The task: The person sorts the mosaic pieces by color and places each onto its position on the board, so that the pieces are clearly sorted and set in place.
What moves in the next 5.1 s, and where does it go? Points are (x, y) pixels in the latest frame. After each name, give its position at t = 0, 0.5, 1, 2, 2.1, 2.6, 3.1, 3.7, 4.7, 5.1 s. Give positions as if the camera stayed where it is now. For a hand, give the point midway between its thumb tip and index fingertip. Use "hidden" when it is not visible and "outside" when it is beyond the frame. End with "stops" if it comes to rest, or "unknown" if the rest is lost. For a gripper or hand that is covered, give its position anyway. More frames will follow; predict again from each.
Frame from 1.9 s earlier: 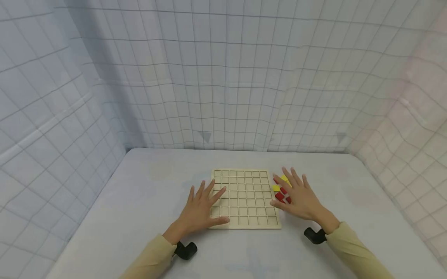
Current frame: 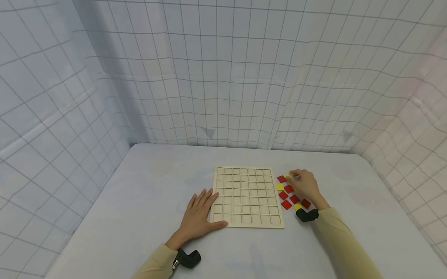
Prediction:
yellow square mosaic tile: (288, 176) (288, 176) (288, 176) (292, 177) (292, 177) (290, 172) (275, 173) (254, 176) (233, 182) (229, 183)
right hand: (281, 175) (281, 176) (282, 177) (287, 177) (287, 177) (284, 171) (269, 173) (248, 176) (226, 180) (223, 181)

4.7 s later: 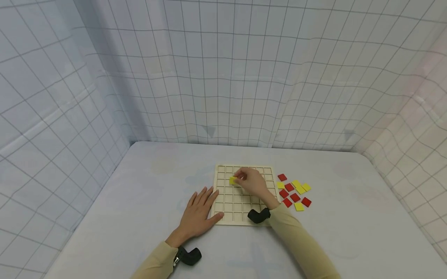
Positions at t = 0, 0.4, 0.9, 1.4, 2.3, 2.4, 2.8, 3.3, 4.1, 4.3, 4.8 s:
right hand: (227, 179) (223, 180) (223, 179) (222, 180) (222, 180) (222, 180) (222, 180) (225, 183) (243, 186) (252, 182) (273, 178)

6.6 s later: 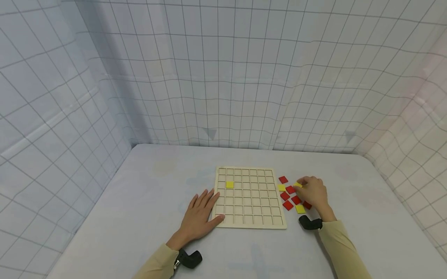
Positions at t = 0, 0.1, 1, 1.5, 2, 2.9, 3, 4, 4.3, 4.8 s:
yellow square mosaic tile: (298, 185) (297, 184) (299, 183) (298, 181) (291, 181) (265, 180) (262, 180) (245, 182) (241, 183) (238, 184)
right hand: (289, 185) (289, 185) (290, 183) (291, 181) (284, 180) (258, 181) (255, 181) (238, 181) (234, 182) (233, 182)

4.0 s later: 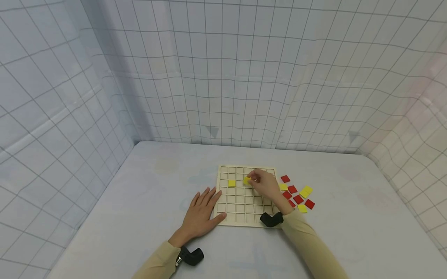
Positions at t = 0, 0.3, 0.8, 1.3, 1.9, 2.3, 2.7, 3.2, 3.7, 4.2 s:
right hand: (241, 180) (237, 181) (235, 181) (234, 182) (234, 181) (234, 182) (234, 182) (237, 183) (251, 181) (266, 180)

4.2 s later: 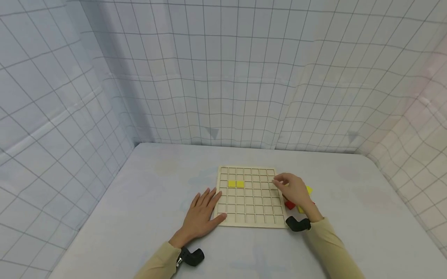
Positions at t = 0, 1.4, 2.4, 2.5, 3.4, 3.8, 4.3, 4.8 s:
yellow square mosaic tile: hidden (285, 186) (286, 187) (286, 187) (280, 183) (271, 183) (263, 182) (255, 183)
right hand: (266, 181) (276, 187) (279, 187) (279, 187) (272, 184) (263, 184) (255, 182) (248, 181)

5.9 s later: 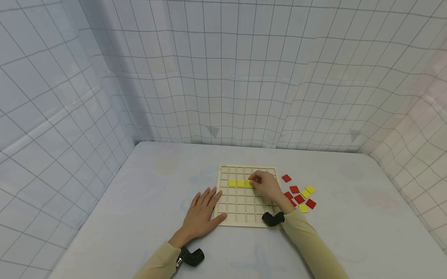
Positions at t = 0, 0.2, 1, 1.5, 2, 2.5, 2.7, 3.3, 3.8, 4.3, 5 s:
right hand: (242, 181) (242, 182) (242, 183) (243, 183) (247, 185) (264, 186) (273, 185) (290, 187) (298, 189) (302, 190) (304, 190)

